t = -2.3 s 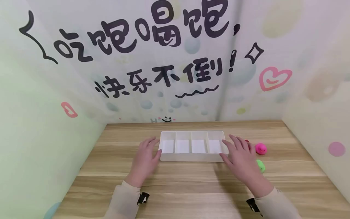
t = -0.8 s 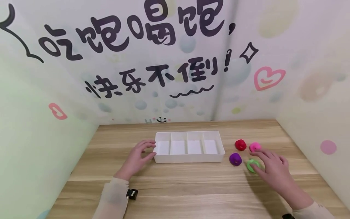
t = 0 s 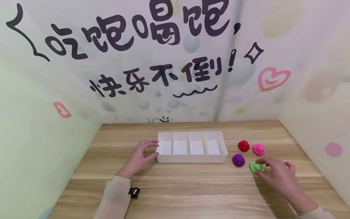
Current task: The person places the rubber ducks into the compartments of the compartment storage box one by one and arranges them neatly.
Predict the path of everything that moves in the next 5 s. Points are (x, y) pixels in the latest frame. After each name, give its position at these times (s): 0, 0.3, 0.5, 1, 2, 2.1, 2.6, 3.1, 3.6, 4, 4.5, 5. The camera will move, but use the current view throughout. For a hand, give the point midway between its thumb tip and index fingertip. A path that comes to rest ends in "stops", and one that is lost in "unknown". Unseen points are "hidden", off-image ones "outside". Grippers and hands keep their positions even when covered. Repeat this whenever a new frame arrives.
green rubber duck: (256, 167) (257, 167) (258, 166) (256, 160) (234, 146) (230, 145) (215, 143) (204, 141) (196, 141) (189, 142) (180, 143) (174, 143)
right hand: (255, 167) (256, 167) (256, 165) (254, 160) (232, 147) (229, 146) (214, 142) (202, 141) (193, 141) (186, 141) (178, 142) (171, 143)

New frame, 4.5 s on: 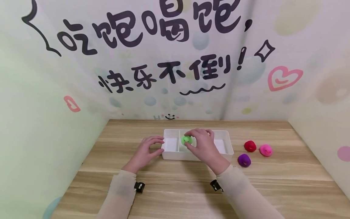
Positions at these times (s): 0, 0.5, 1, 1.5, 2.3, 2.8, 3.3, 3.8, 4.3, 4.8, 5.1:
green rubber duck: (186, 141) (179, 140) (175, 140) (173, 141) (172, 145) stops
right hand: (184, 140) (177, 140) (172, 140) (170, 140) (169, 144) (169, 145) (169, 145) (171, 142) (184, 141) (199, 141) (205, 142)

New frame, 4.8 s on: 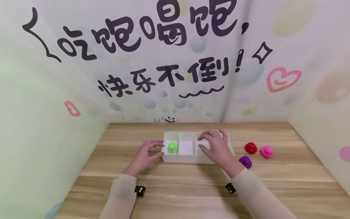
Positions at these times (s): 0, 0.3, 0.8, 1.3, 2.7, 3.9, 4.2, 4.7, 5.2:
purple rubber duck: (246, 162) (246, 162) hidden hidden (245, 162) (244, 157) (244, 153) (241, 148) (233, 145)
right hand: (198, 143) (205, 144) (218, 145) (230, 148) (245, 162) (243, 157) (244, 154) (241, 150) (232, 147)

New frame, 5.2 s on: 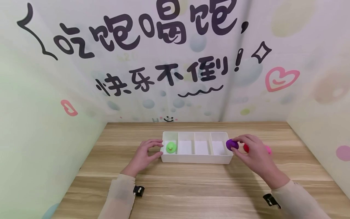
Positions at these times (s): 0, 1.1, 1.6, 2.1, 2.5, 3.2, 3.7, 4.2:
purple rubber duck: (232, 145) (212, 141) (204, 139) (196, 138) (189, 139) (186, 144) stops
right hand: (232, 146) (211, 141) (204, 140) (195, 139) (187, 140) (184, 145) stops

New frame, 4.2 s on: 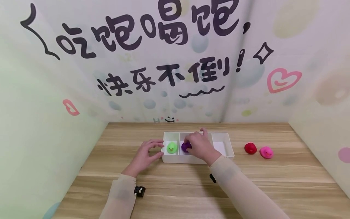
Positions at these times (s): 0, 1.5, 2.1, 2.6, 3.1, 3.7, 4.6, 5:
right hand: (185, 147) (206, 142) (229, 143) (247, 148) (260, 152) (266, 153) (269, 152) (265, 149)

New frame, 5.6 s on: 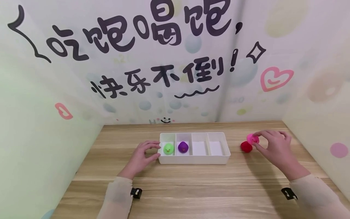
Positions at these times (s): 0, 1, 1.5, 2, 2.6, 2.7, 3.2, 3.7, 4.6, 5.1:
pink rubber duck: (253, 139) (238, 134) (226, 134) (213, 136) (202, 142) (202, 142) (200, 147) stops
right hand: (253, 141) (238, 136) (227, 136) (214, 138) (202, 144) (201, 145) (199, 149) (199, 145) (237, 141) (246, 145)

